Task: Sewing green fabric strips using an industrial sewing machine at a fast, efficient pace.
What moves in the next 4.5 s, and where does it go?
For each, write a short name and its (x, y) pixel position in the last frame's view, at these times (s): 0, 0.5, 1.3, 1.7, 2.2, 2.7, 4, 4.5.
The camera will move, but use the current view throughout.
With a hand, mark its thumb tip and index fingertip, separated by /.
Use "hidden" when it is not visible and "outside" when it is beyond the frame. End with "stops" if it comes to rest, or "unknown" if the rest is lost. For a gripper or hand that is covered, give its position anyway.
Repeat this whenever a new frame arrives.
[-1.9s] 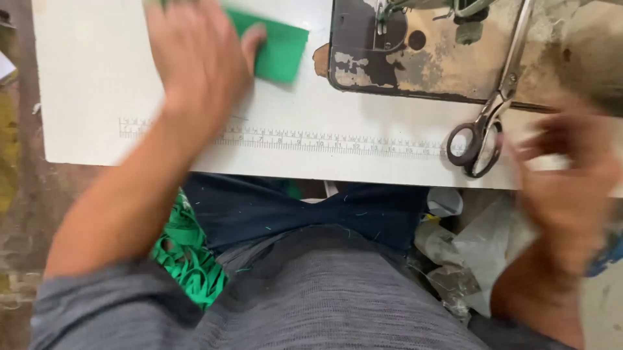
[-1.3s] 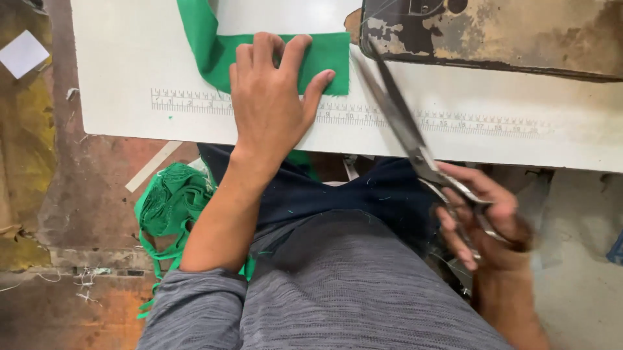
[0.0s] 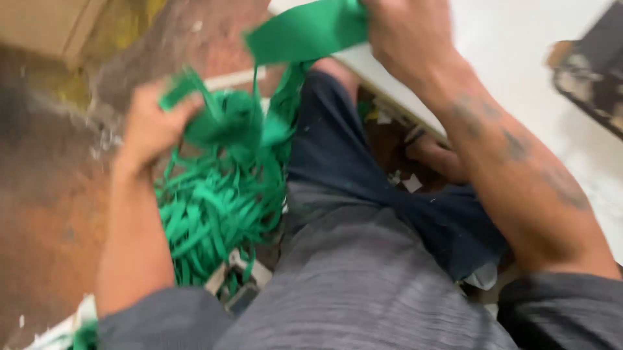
green fabric strip: (297, 34) (417, 173) (500, 110) (551, 175) (537, 146) (548, 137) (531, 133) (534, 133)
left hand: (199, 99)/(191, 103) (513, 115)/(548, 84) outside (541, 117)/(533, 134) (513, 126)/(528, 113) (521, 119)/(528, 113) unknown
right hand: (392, 22)/(378, 17) (430, 198)/(419, 192) (483, 263)/(488, 238) outside outside (530, 181)/(531, 175) (520, 185)/(516, 148) (507, 184)/(504, 149)

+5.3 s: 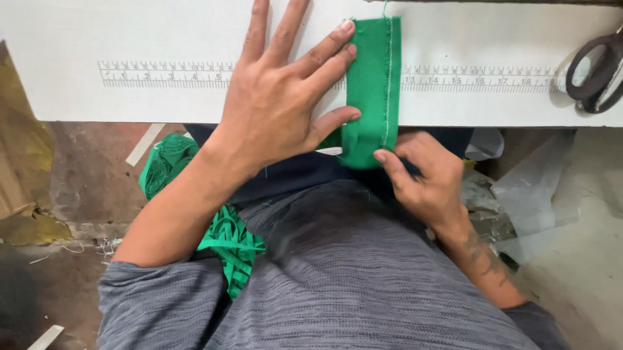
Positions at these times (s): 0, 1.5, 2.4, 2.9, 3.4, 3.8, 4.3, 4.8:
green fabric strip: (373, 97) (363, 103) (372, 101) (359, 107) (358, 87) (357, 87) (356, 82) (357, 81)
left hand: (367, 110)/(352, 50) (363, 107)/(342, 43) (367, 108)/(338, 64) (356, 100)/(346, 52) (366, 108)/(341, 56) (365, 110)/(346, 50) (354, 111)/(345, 50) (361, 109)/(357, 47)
right hand: (378, 154)/(387, 153) (387, 129)/(399, 143) (375, 154)/(393, 164) (369, 150)/(394, 166) (376, 126)/(374, 112) (355, 95)/(357, 54) (348, 87)/(354, 42) (347, 87)/(356, 43)

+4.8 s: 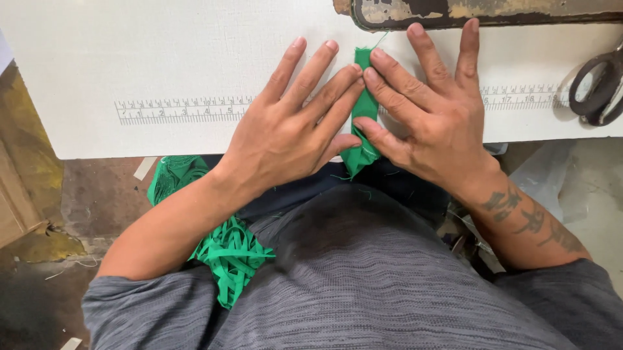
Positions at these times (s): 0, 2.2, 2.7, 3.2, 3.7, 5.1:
green fabric strip: (364, 109) (412, 83) (408, 87) (419, 100) (414, 161) (423, 141)
left hand: (369, 137)/(363, 80) (416, 34)/outside (413, 36)/outside (384, 142)/(372, 129) (390, 187)/(379, 167) (396, 186)/(396, 174)

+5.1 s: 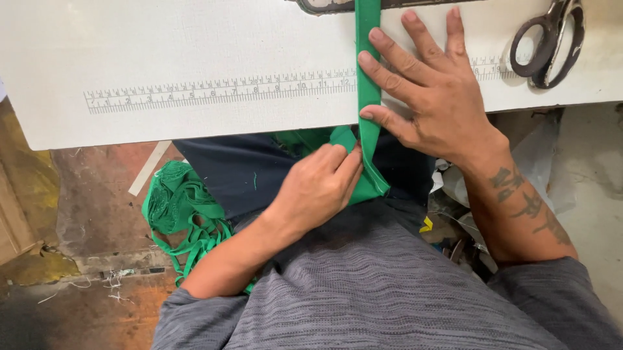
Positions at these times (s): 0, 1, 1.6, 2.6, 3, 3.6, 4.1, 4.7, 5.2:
green fabric strip: (369, 102) (367, 67) (367, 27) (364, 36) (367, 100) (369, 120) (371, 102) (369, 87) (369, 88)
left hand: (359, 159)/(358, 147) (349, 103)/(365, 65) (353, 110)/(367, 60) (348, 146)/(328, 143) (381, 189)/(373, 183) (361, 161)/(353, 145) (360, 159)/(363, 145) (363, 153)/(364, 143) (359, 153)/(360, 146)
right hand: (358, 113)/(358, 58) (360, 100)/(369, 39) (361, 89)/(363, 37) (433, 45)/(445, 12) (372, 172)/(393, 135) (385, 161)/(399, 158) (370, 174)/(375, 164) (359, 99)/(359, 35) (358, 97)/(355, 46)

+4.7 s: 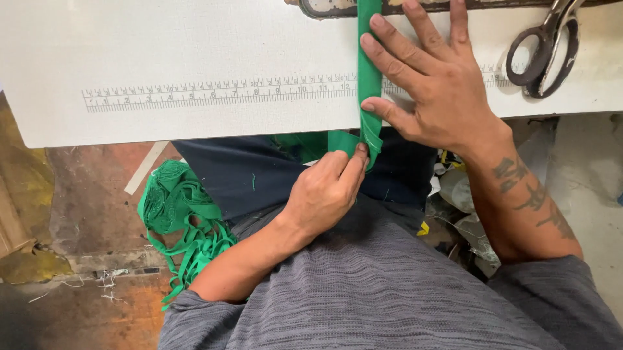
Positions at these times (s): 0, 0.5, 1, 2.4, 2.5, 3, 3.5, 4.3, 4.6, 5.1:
green fabric strip: (370, 92) (370, 94) (370, 68) (360, 79) (361, 88) (370, 131) (371, 106) (371, 93) (372, 89) (372, 87)
left hand: (363, 158)/(364, 148) (359, 158)/(360, 151) (355, 136)/(366, 103) (316, 163)/(313, 163) (341, 154)/(331, 135) (353, 171)/(361, 161) (359, 163)/(361, 157) (348, 104)/(353, 82) (353, 113)/(367, 79) (352, 120)/(365, 90)
right hand: (360, 104)/(362, 41) (359, 102)/(357, 52) (369, 117)/(364, 80) (387, 150)/(383, 138) (357, 162)/(370, 131) (379, 186)/(394, 190) (395, 114)/(400, 93) (358, 114)/(368, 55) (377, 99)/(379, 44) (367, 109)/(367, 52)

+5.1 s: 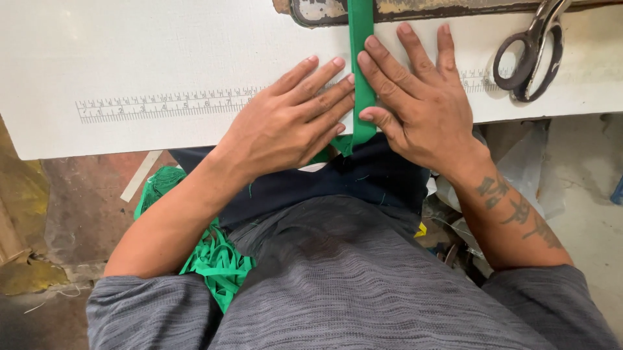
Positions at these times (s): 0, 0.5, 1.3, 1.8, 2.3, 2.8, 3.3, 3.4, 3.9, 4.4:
green fabric strip: (364, 92) (362, 68) (359, 46) (353, 80) (359, 129) (363, 132) (361, 116) (362, 116) (362, 103) (361, 77)
left hand: (345, 125)/(357, 96) (341, 139)/(360, 101) (334, 48)/(354, 12) (311, 170)/(312, 170) (341, 172)/(329, 147) (357, 180)/(363, 170) (352, 174)/(353, 173) (355, 173)/(359, 167) (354, 172)/(343, 184) (341, 132)/(355, 105)
right hand: (360, 114)/(358, 58) (356, 121)/(355, 72) (354, 36)/outside (377, 157)/(380, 152) (370, 184)/(389, 185) (367, 188)/(383, 194) (383, 135)/(394, 120) (367, 107)/(379, 56) (350, 121)/(348, 67) (352, 122)/(356, 75)

